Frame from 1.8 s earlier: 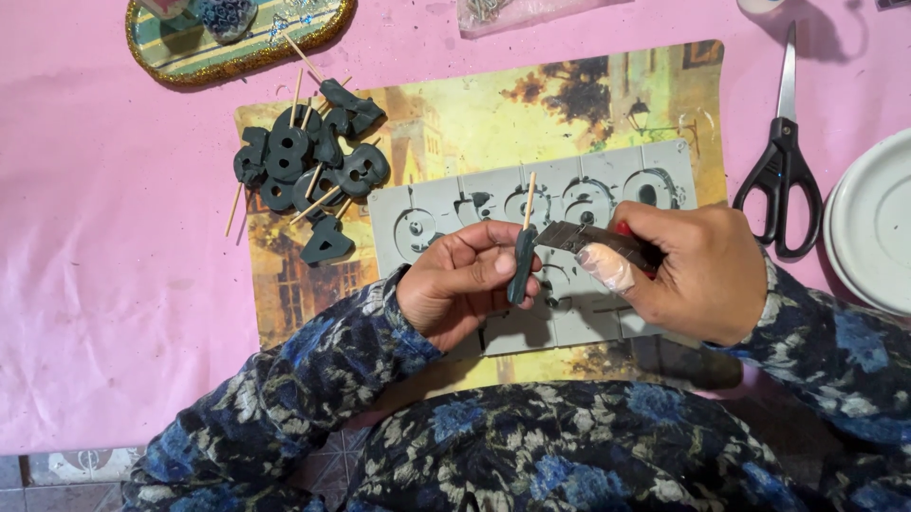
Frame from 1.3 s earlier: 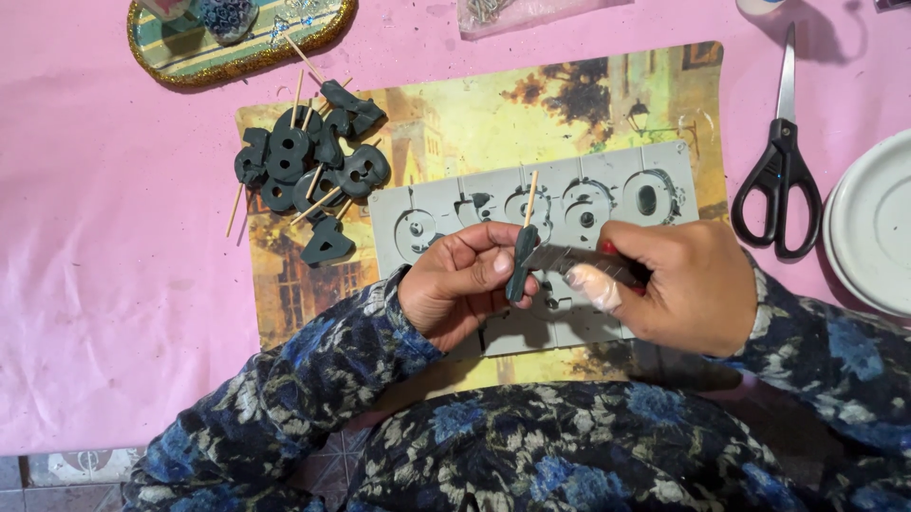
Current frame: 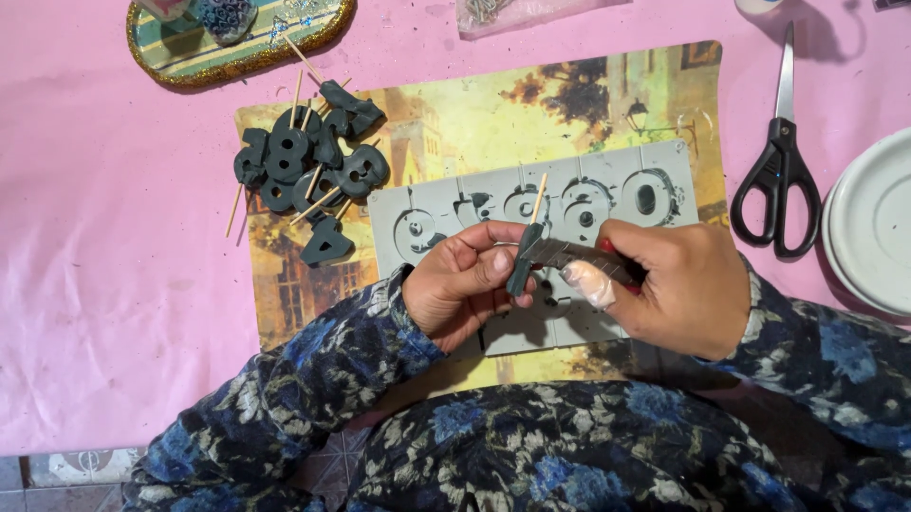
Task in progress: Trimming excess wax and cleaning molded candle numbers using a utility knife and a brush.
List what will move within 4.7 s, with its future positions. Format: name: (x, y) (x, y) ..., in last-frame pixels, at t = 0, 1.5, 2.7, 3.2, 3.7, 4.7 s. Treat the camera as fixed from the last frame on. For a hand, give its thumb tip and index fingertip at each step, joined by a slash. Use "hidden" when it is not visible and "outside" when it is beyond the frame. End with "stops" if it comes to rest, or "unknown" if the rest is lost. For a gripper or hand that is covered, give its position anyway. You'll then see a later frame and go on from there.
red utility knife: (587, 260) (597, 242) (604, 237) (600, 243) (593, 252) (589, 256)
dark number 1 candle: (525, 257) (503, 250) (520, 242) (527, 250) (524, 245) (521, 238)
left hand: (509, 262)/(527, 237) (500, 255)/(505, 233) (513, 260)/(513, 231) (512, 265)/(530, 237) (512, 261)/(527, 233) (505, 255)/(521, 228)
right hand: (576, 271)/(620, 271) (587, 263)/(628, 255) (598, 257)/(632, 251) (588, 258)/(631, 256) (582, 266)/(619, 266) (581, 271)/(603, 299)

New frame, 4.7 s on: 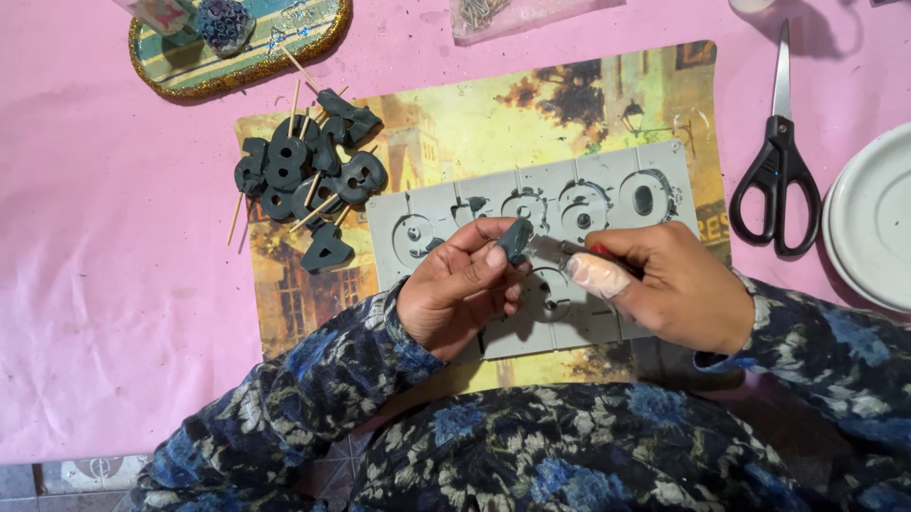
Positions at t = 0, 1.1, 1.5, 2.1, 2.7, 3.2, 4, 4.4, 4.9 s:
red utility knife: (584, 257) (596, 244) (592, 247) (598, 238) (598, 239) (597, 238) (591, 246) (596, 240) (591, 247)
right hand: (575, 272)/(599, 300) (581, 258)/(637, 262) (575, 265)/(630, 265) (578, 254)/(643, 263) (577, 254)/(642, 263) (579, 268)/(639, 263) (570, 261)/(635, 266) (578, 266)/(639, 262) (580, 273)/(627, 261)

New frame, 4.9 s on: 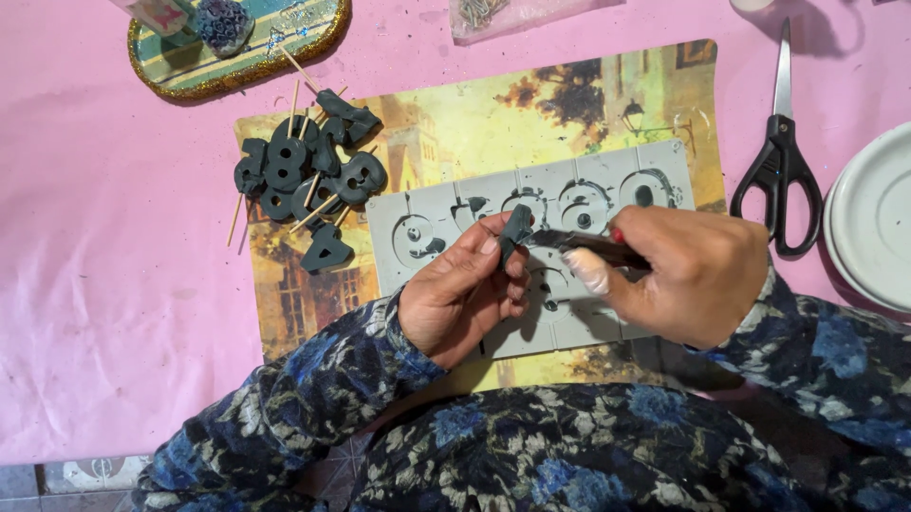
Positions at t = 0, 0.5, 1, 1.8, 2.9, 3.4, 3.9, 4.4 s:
red utility knife: (592, 247) (607, 224) (609, 230) (590, 243) (627, 247) stops
dark number 1 candle: (514, 232) (498, 233) (497, 236) (494, 244) (496, 224) (507, 235) stops
gold-handled brush: hidden hidden hidden hidden hidden hidden (607, 252) (589, 247)
left hand: (493, 249)/(516, 226) (507, 259)/(494, 232) (506, 266)/(498, 238) (510, 276)/(492, 243) (509, 257)/(499, 222) (510, 271)/(498, 229) (515, 278)/(510, 238) (514, 279)/(505, 240)
right hand: (581, 274)/(628, 262) (582, 239)/(644, 246) (588, 248)/(644, 246) (576, 254)/(631, 257) outside unknown

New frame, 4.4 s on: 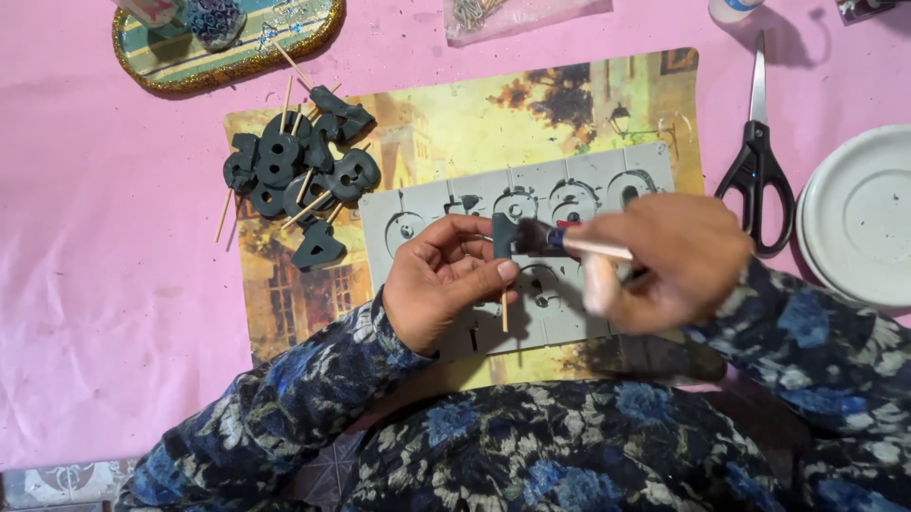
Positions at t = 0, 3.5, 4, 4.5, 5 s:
dark number 1 candle: (504, 235) hidden hidden hidden (392, 17)
gold-handled brush: (581, 245) (622, 247) (625, 244) (617, 250) (605, 257)
right hand: (597, 298)/(592, 263) (611, 255)/(616, 227) (610, 246)/(615, 225) (621, 290)/(616, 238) (629, 258)/(625, 222)

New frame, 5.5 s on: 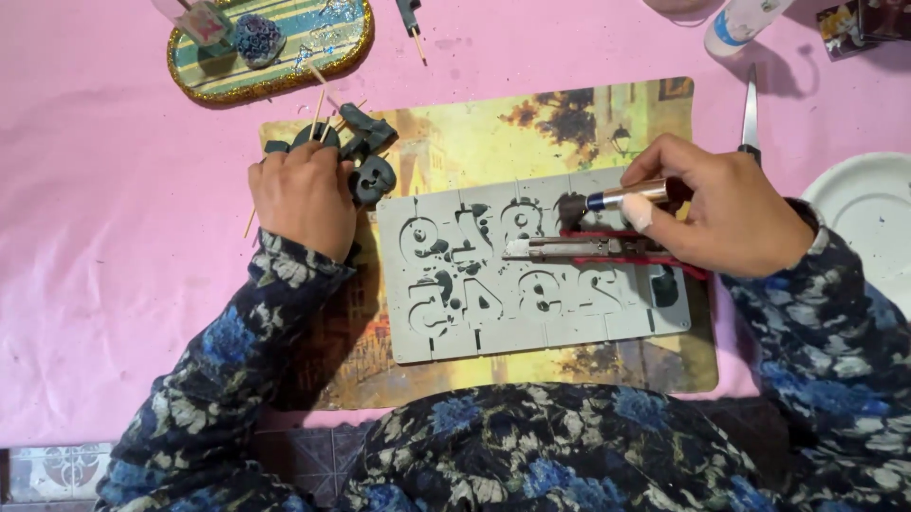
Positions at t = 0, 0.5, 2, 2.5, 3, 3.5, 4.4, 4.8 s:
red utility knife: (609, 249) (609, 249) (609, 249) (609, 249) (609, 249) (609, 249) (609, 249) (566, 240)
rounded dark number candle: (342, 159) (425, 197) (515, 260) (507, 267) (509, 266) (502, 267) (489, 264) (483, 262)
gold-handled brush: (616, 198) (676, 114) (663, 138) stops
left hand: (346, 160)/(334, 176) (399, 199)/(416, 196) (518, 280)/(509, 268) (519, 286)/(516, 260) (526, 294)/(523, 271) (523, 280)/(523, 269) (511, 283)/(503, 257) (499, 272)/(499, 236)
right hand: (633, 204)/(634, 179) (689, 136)/(713, 114) (528, 250)/(526, 231) (525, 252)/(521, 235) (522, 263)/(520, 243) (511, 307)/(500, 242) (520, 294)/(501, 248) (576, 272)/(580, 225)

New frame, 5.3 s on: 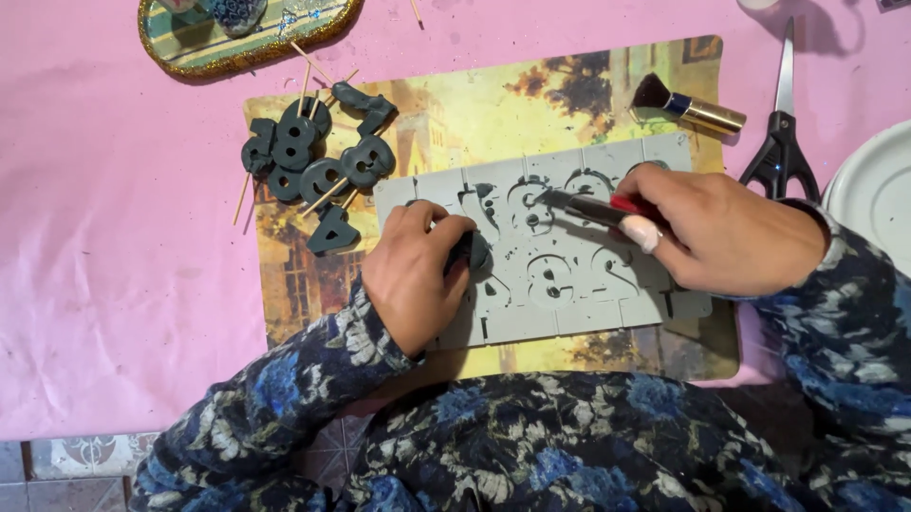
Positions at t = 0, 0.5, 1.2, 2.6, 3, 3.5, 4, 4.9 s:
red utility knife: (605, 212) (586, 232) (587, 237) (612, 214) (611, 208) (633, 246) (588, 247) (568, 244)
rounded dark number candle: (470, 252) (475, 258) (486, 256) (485, 245) (484, 262) (511, 241) (515, 266) (528, 275)
left hand: (458, 264)/(470, 230) (456, 272)/(455, 242) (463, 261)/(485, 254) (498, 231)/(518, 201) (466, 279)/(489, 239) (520, 271)/(516, 237) (516, 253)/(528, 259) (527, 256)/(539, 272)
right hand: (629, 233)/(624, 206) (604, 240)/(590, 220) (605, 242)/(590, 227) (627, 217)/(618, 207) (626, 210)/(620, 202) (621, 228)/(596, 226) (591, 239)/(579, 263) (581, 236)/(555, 253)

